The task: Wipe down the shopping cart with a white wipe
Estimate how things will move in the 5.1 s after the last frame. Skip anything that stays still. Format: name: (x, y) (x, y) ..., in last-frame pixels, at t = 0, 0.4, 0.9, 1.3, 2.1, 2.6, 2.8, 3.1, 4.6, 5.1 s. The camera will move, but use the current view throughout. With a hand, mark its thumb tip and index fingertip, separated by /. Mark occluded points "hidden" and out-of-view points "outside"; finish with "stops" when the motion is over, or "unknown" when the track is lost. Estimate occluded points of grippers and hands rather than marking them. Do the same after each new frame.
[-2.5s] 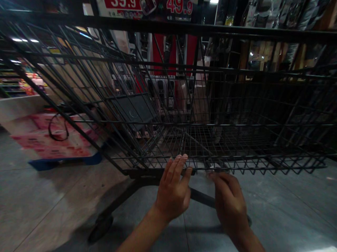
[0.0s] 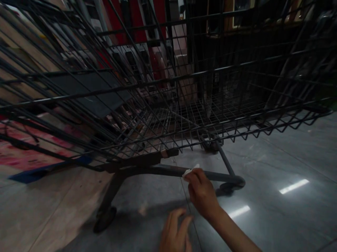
white wipe: (190, 172) (197, 175) (214, 173) (215, 174) (226, 179) (200, 179) (213, 178) (232, 182) (203, 170) (203, 162)
black wire shopping cart: (187, 87) (187, 87) (187, 87) (187, 87) (187, 87) (187, 87) (187, 87) (187, 87) (203, 87) (207, 80)
left hand: (180, 233)/(190, 216) (171, 194)/(170, 180) (187, 171)/(181, 167) (188, 168)/(185, 170) (188, 168)/(184, 174) (188, 168)/(184, 177) (188, 168)/(183, 178) (188, 168)/(184, 178) (200, 165)/(198, 170) (188, 160)/(198, 161)
right hand: (194, 181)/(184, 178) (200, 183)/(195, 175) (216, 180)/(213, 173) (215, 178)/(214, 173) (223, 178)/(225, 178) (201, 178)/(201, 177) (212, 178)/(212, 178) (229, 178)/(230, 180) (201, 172)/(201, 169) (201, 165)/(202, 161)

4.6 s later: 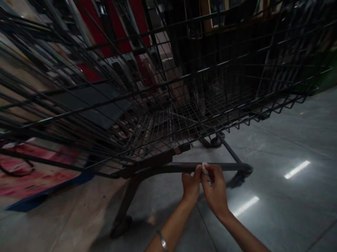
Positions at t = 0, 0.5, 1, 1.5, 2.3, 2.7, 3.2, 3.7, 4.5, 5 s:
white wipe: (205, 169) (204, 161) (178, 161) (160, 156) (143, 172) (144, 169) (140, 157) (163, 164) (164, 195) (164, 192)
black wire shopping cart: (192, 87) (195, 81) (182, 78) (174, 79) (162, 86) (163, 86) (172, 80) (177, 84) (175, 93) (167, 98)
left hand: (201, 164)/(201, 169) (189, 162)/(199, 161) (154, 176)/(167, 174) (155, 175)/(148, 166) (154, 177)/(152, 168) (154, 177)/(151, 169) (156, 179)/(152, 172) (157, 180)/(153, 173) (164, 202)/(160, 192) (161, 209)/(154, 199)
right hand: (203, 171)/(203, 168) (203, 164)/(203, 160) (183, 167)/(174, 163) (164, 165)/(155, 161) (145, 182)/(140, 179) (144, 181)/(138, 176) (140, 171)/(136, 165) (168, 171)/(159, 168) (169, 212)/(162, 206) (171, 210)/(160, 205)

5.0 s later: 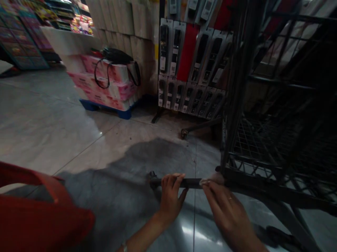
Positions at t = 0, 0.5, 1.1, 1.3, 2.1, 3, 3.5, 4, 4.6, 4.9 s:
white wipe: (211, 181) (182, 182) (204, 182) (223, 185) (298, 205) (259, 192) (271, 190) (319, 163) hidden (307, 132)
black wire shopping cart: (287, 105) (249, 111) (250, 110) (256, 110) (304, 103) outside outside outside outside hidden
left hand: (184, 186)/(185, 175) (174, 189)/(175, 178) (170, 194)/(173, 177) (170, 195)/(173, 177) (197, 175)/(202, 162) (231, 156)/(226, 164) (231, 157)/(224, 162) (227, 159)/(219, 162) (215, 163)/(212, 155) (216, 163)/(209, 139)
right hand: (213, 200)/(201, 188) (185, 197)/(176, 187) (209, 201)/(197, 189) (237, 206)/(220, 190) (311, 218)/(296, 206) (271, 207)/(256, 191) (274, 203)/(262, 189) (322, 179)/(321, 160) unknown

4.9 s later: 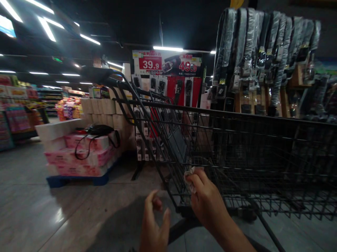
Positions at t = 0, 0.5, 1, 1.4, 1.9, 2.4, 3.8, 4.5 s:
white wipe: (190, 178) (208, 159) (240, 155) (232, 162) (208, 167) (227, 158) (225, 210) (240, 212)
left hand: (166, 208)/(160, 192) (193, 173)/(201, 157) (194, 177)/(200, 162) stops
right hand: (199, 187)/(185, 179) (219, 162)/(211, 155) (247, 162)/(247, 154) (234, 162)/(232, 159) (213, 172)/(206, 169) (225, 159)/(226, 154) (226, 210)/(221, 204) (237, 208)/(237, 204)

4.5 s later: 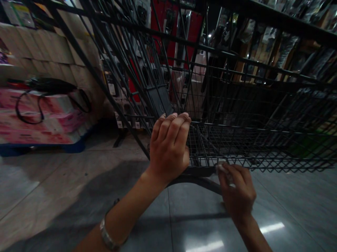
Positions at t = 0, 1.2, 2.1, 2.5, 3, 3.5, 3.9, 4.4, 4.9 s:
white wipe: (224, 172) (195, 164) (231, 163) (248, 163) (208, 174) (256, 156) (213, 152) (249, 155) (275, 156)
left hand: (180, 140)/(191, 119) (180, 141)/(192, 120) (180, 141)/(193, 119) (181, 140)/(192, 118) (182, 144)/(194, 120) (192, 167)/(201, 154) (194, 166)/(200, 155) (191, 164)/(200, 154) (191, 165)/(200, 154)
right hand: (222, 169)/(222, 166) (199, 171)/(192, 168) unknown

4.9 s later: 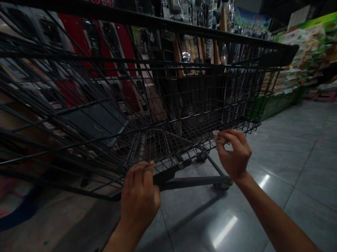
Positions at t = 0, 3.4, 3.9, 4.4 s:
white wipe: (218, 137) (181, 133) (181, 129) (179, 128)
right hand: (220, 137)/(218, 136) (180, 137)/(180, 130) (179, 130)/(179, 128) (182, 129)/(179, 125)

